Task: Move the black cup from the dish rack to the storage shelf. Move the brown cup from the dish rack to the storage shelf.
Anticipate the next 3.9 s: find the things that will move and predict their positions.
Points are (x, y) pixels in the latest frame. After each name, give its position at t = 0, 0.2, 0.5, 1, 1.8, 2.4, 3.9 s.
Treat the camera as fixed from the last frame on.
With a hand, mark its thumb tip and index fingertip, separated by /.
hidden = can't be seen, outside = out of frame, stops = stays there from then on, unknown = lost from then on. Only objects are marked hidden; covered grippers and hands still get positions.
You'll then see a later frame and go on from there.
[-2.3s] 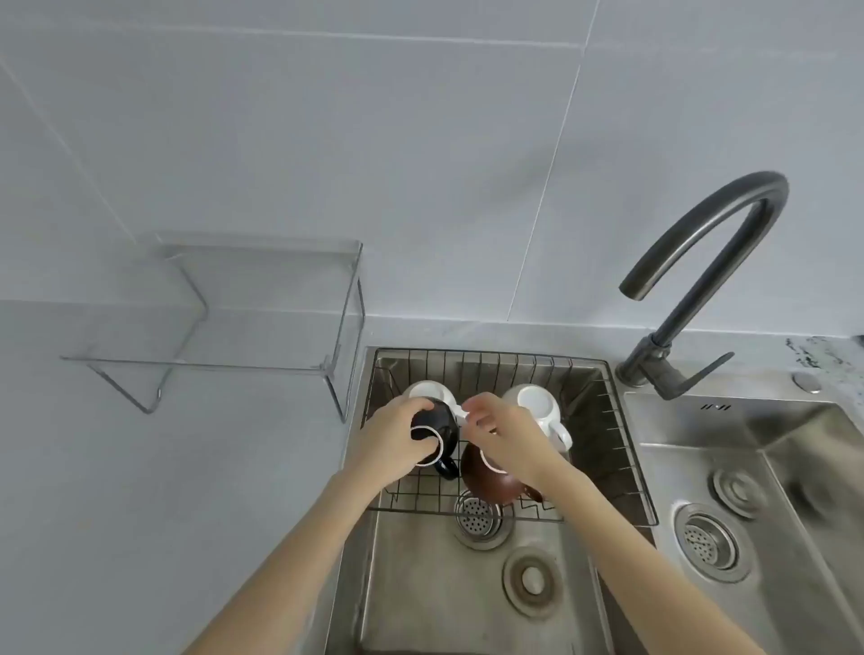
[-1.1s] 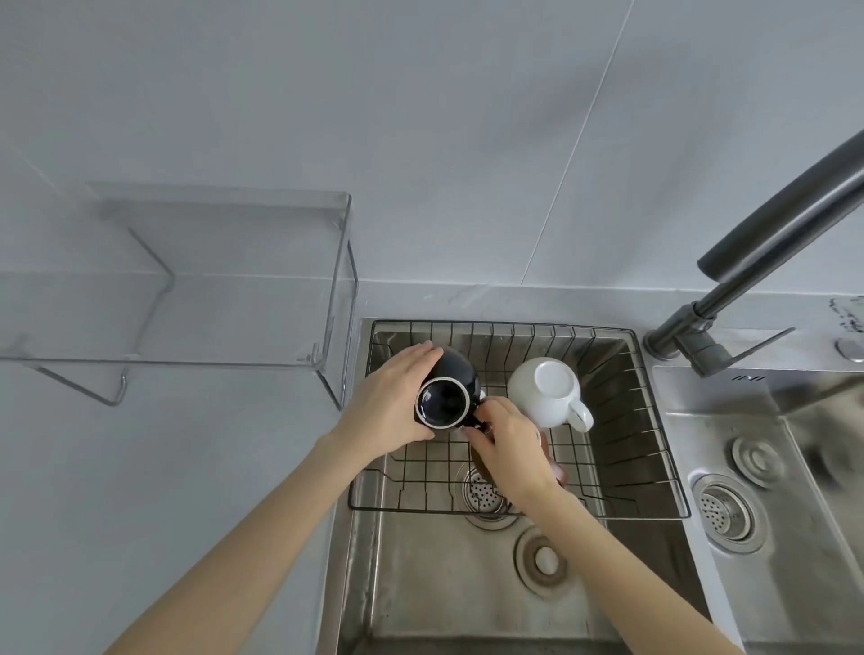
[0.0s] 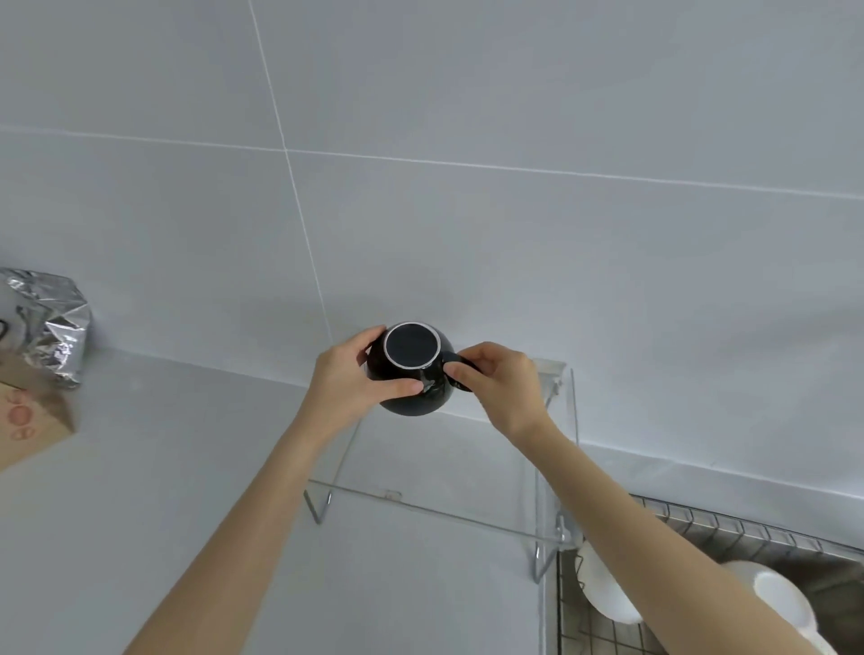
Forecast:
black cup: (412, 369) (386, 367) stops
brown cup: outside outside outside outside outside outside (769, 546)
left hand: (426, 394)/(406, 335) (397, 385)/(385, 339) (393, 382)/(383, 344) (388, 374)/(385, 336) (562, 436)/(545, 378) outside/(758, 622) (810, 589)/(751, 482)
right hand: (447, 368)/(451, 369) (418, 364)/(420, 364) (416, 363)/(416, 364) (411, 356)/(411, 357) (627, 411)/(610, 407) outside (857, 575)/outside

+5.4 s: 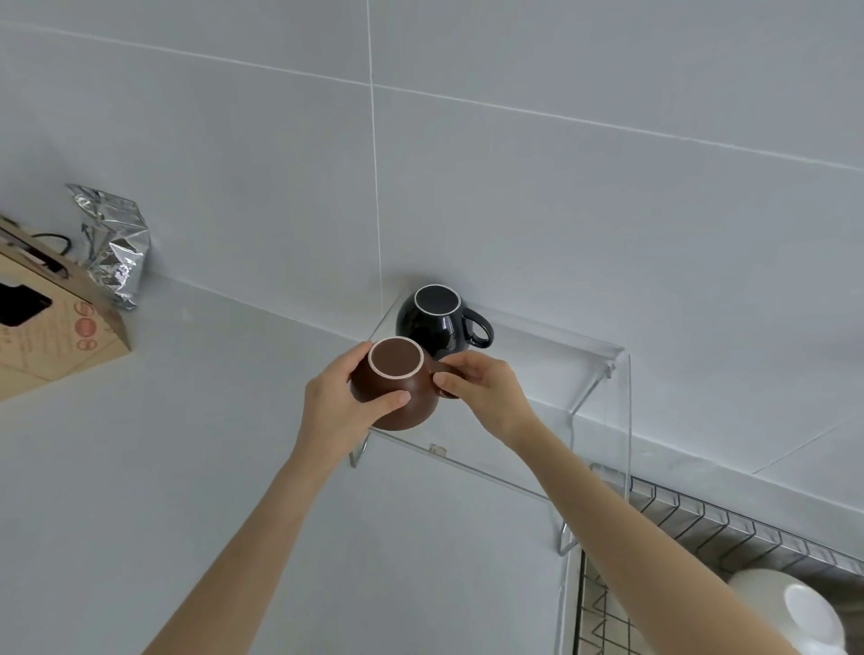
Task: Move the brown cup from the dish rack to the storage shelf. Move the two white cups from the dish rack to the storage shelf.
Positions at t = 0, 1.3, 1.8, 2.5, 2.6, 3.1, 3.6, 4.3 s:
white cup: hidden (655, 564) (677, 575) (630, 378) (603, 362) (553, 355) stops
left hand: (406, 399)/(380, 343) (664, 599)/(654, 518) (688, 607)/(666, 516) (660, 423)/(628, 338) (624, 403)/(598, 328) (570, 385)/(548, 327) (561, 387)/(542, 318) (804, 649)/(782, 568)
right hand: (436, 380)/(435, 371) (698, 588)/(690, 566) (721, 600)/(719, 590) (686, 393)/(682, 389) (650, 375)/(650, 372) (593, 359)/(590, 361) (622, 366)/(613, 340) outside

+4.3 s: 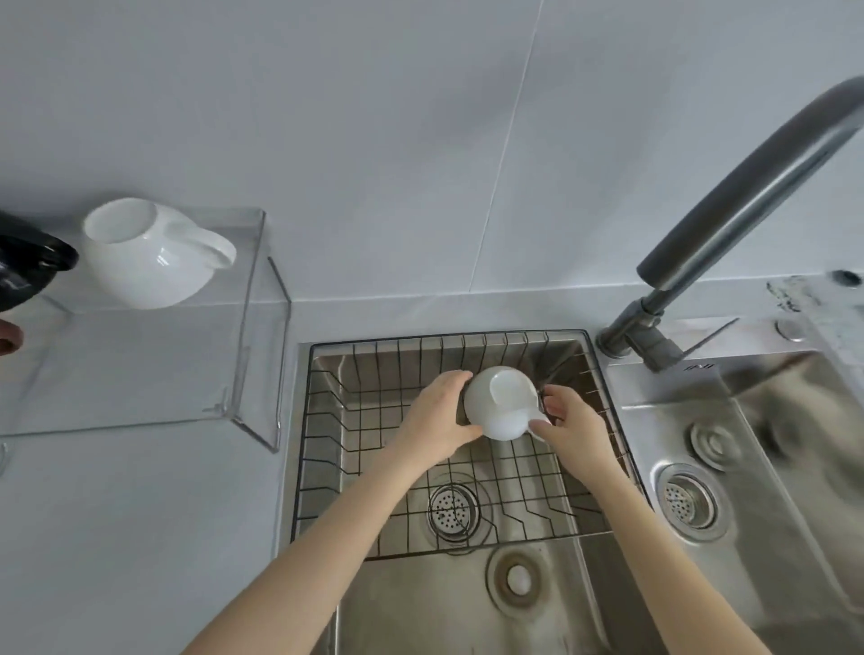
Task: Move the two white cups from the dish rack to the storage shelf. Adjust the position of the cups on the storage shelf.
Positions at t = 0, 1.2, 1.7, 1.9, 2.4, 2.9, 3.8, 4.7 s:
brown cup: (8, 338) (8, 338) (8, 338) (8, 338) (8, 338) (8, 338) (8, 338) outside
white cup: (502, 402) (260, 285) outside outside outside (22, 364) outside outside
left hand: (485, 428)/(472, 369) (305, 338)/(232, 231) (90, 371)/(32, 291) (84, 387)/(24, 304) (92, 392)/(27, 313) (93, 402)/(41, 307) outside outside
right hand: (532, 424)/(542, 388) (355, 297)/(348, 282) (132, 339)/(119, 335) (130, 353)/(136, 345) (133, 359)/(130, 342) (188, 355)/(177, 330) (5, 306)/outside outside

